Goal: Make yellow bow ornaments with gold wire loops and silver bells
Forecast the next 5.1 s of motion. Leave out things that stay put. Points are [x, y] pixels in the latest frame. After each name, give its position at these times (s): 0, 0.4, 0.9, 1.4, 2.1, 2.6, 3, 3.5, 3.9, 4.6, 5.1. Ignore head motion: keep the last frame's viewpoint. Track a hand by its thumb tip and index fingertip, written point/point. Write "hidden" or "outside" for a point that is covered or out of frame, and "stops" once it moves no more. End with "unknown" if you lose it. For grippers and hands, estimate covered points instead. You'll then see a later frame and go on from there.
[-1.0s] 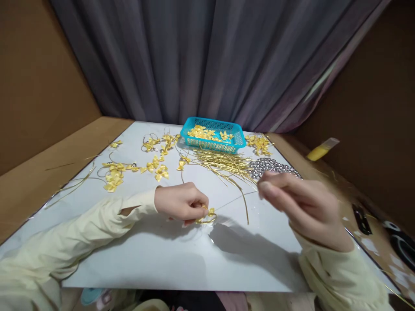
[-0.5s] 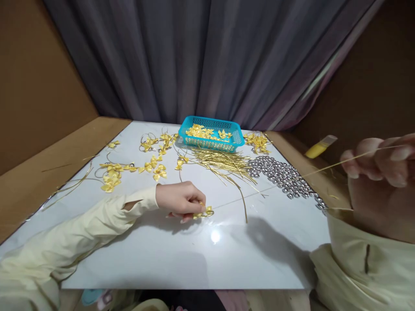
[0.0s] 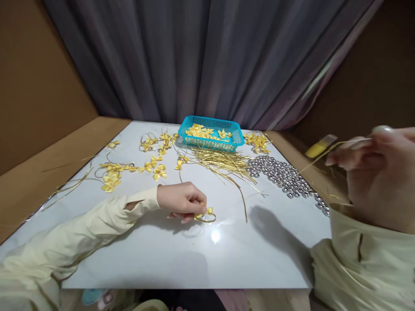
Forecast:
yellow bow with gold loop and bell: [206, 214] [208, 220] [210, 223] [210, 219] [207, 218] [207, 222] [207, 223] [205, 226] [205, 223] [204, 221] [203, 217]
thin gold thread: [305, 169] [298, 163] [227, 195] hidden hidden hidden hidden hidden hidden hidden [262, 225]
left hand: [207, 213]/[197, 216] [206, 218]/[198, 226] [209, 220]/[200, 229] [208, 218]/[201, 224] [209, 219]/[199, 223] [207, 221]/[199, 228] [205, 222]/[197, 234] [203, 226]/[195, 239] [201, 223]/[197, 234] [200, 222]/[197, 234] [199, 216]/[195, 229]
right hand: [363, 133]/[359, 147] [351, 126]/[345, 134] [235, 180]/[233, 178] [222, 188]/[218, 192] [213, 221]/[213, 223] [214, 226]/[213, 230] [214, 227]/[213, 232] [213, 229]/[210, 234] [209, 224]/[208, 228] [211, 216]/[208, 220] [292, 184]/[293, 151]

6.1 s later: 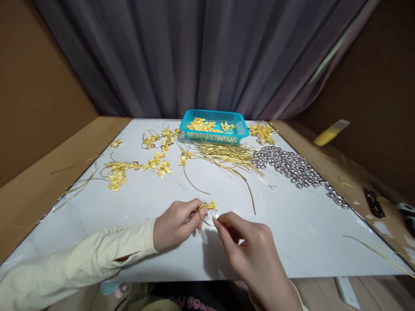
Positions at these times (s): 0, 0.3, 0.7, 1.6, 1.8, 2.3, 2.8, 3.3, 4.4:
yellow bow with gold loop and bell: [208, 210] [209, 211] [209, 210] [208, 208] [208, 207] [208, 206] [208, 210] [208, 213] [218, 220]
thin gold thread: [213, 218] [214, 218] [215, 217] [212, 217] [212, 216] [225, 214] [255, 195] hidden hidden
left hand: [206, 211]/[202, 223] [207, 211]/[205, 227] [209, 209]/[206, 228] [209, 203]/[208, 218] [208, 204]/[208, 220] [207, 203]/[207, 218] [203, 212]/[207, 216] [205, 214]/[207, 221] [211, 221]/[206, 229]
right hand: [219, 222]/[217, 237] [220, 222]/[216, 239] [223, 219]/[218, 233] [219, 223]/[211, 228] [218, 222]/[210, 229] [234, 213]/[230, 223] [281, 148]/[271, 151] [220, 215]/[210, 224] [248, 229]/[224, 230]

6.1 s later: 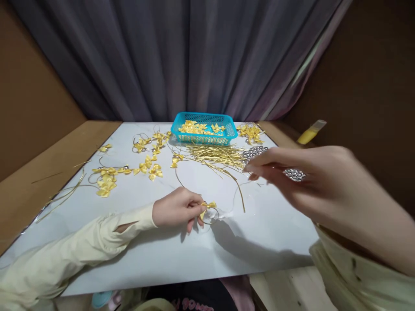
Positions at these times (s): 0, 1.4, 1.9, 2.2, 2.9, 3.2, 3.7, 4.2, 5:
yellow bow with gold loop and bell: [208, 211] [213, 208] [214, 207] [213, 208] [212, 207] [210, 201] [210, 196] stops
thin gold thread: hidden [218, 220] [216, 218] [216, 220] [214, 218] [211, 213] [211, 208] [210, 205] hidden
left hand: [206, 210]/[205, 225] [214, 206]/[217, 223] [215, 205]/[218, 223] [212, 206]/[217, 222] [212, 203]/[215, 222] [208, 198]/[212, 217] [205, 192]/[197, 218] [206, 191]/[198, 219] [204, 196]/[200, 218]

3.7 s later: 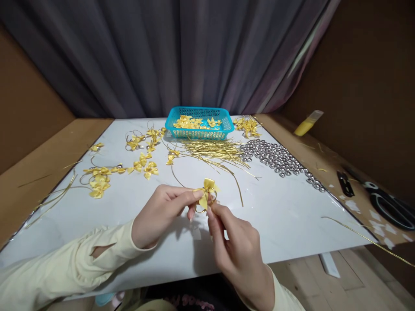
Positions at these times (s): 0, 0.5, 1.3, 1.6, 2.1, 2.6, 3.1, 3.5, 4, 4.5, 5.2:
left hand: [202, 190]/[194, 218] [202, 189]/[195, 220] [201, 194]/[197, 218] [203, 194]/[195, 221] [204, 195]/[199, 221] [204, 196]/[199, 220] [206, 194]/[201, 219] stops
right hand: [212, 218]/[204, 220] [211, 216]/[202, 213] [211, 213]/[202, 217] [214, 214]/[201, 215] [215, 214]/[203, 216] [213, 213]/[203, 216] [211, 211]/[204, 216] [211, 210]/[203, 215] [210, 209]/[203, 214] stops

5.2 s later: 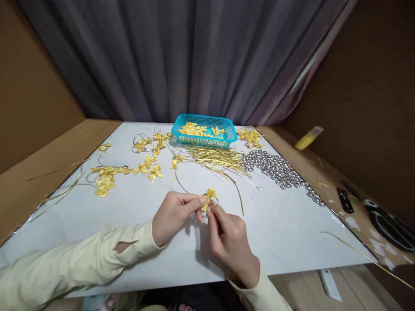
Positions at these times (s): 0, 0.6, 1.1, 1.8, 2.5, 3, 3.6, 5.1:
yellow bow with gold loop and bell: [209, 199] [209, 199] [208, 194] [210, 201] [210, 207] [210, 207] [209, 209] [211, 203]
thin gold thread: hidden hidden [202, 219] [229, 208] hidden hidden hidden hidden
right hand: [212, 215]/[204, 217] [212, 215]/[203, 216] [214, 217]/[208, 225] [233, 220]/[236, 245] [215, 222]/[221, 238] [214, 225]/[218, 239] [214, 224]/[217, 240] [215, 223]/[205, 222]

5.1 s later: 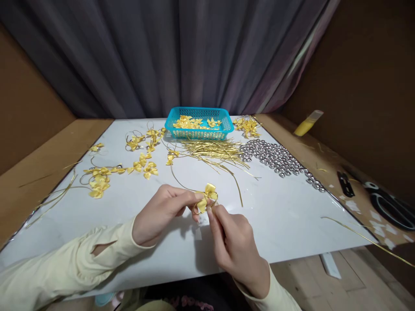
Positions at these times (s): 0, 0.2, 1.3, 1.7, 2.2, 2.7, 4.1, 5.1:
left hand: [203, 194]/[202, 217] [203, 194]/[202, 219] [208, 197]/[204, 221] [210, 206]/[209, 219] [210, 204]/[211, 215] [208, 202]/[203, 204] [210, 189]/[204, 206] [212, 193]/[207, 205]
right hand: [212, 217]/[202, 217] [212, 217]/[205, 224] [214, 214]/[209, 224] [215, 214]/[210, 222] [216, 212]/[209, 221] [216, 211]/[211, 220] [218, 213]/[213, 225] [216, 213]/[214, 227]

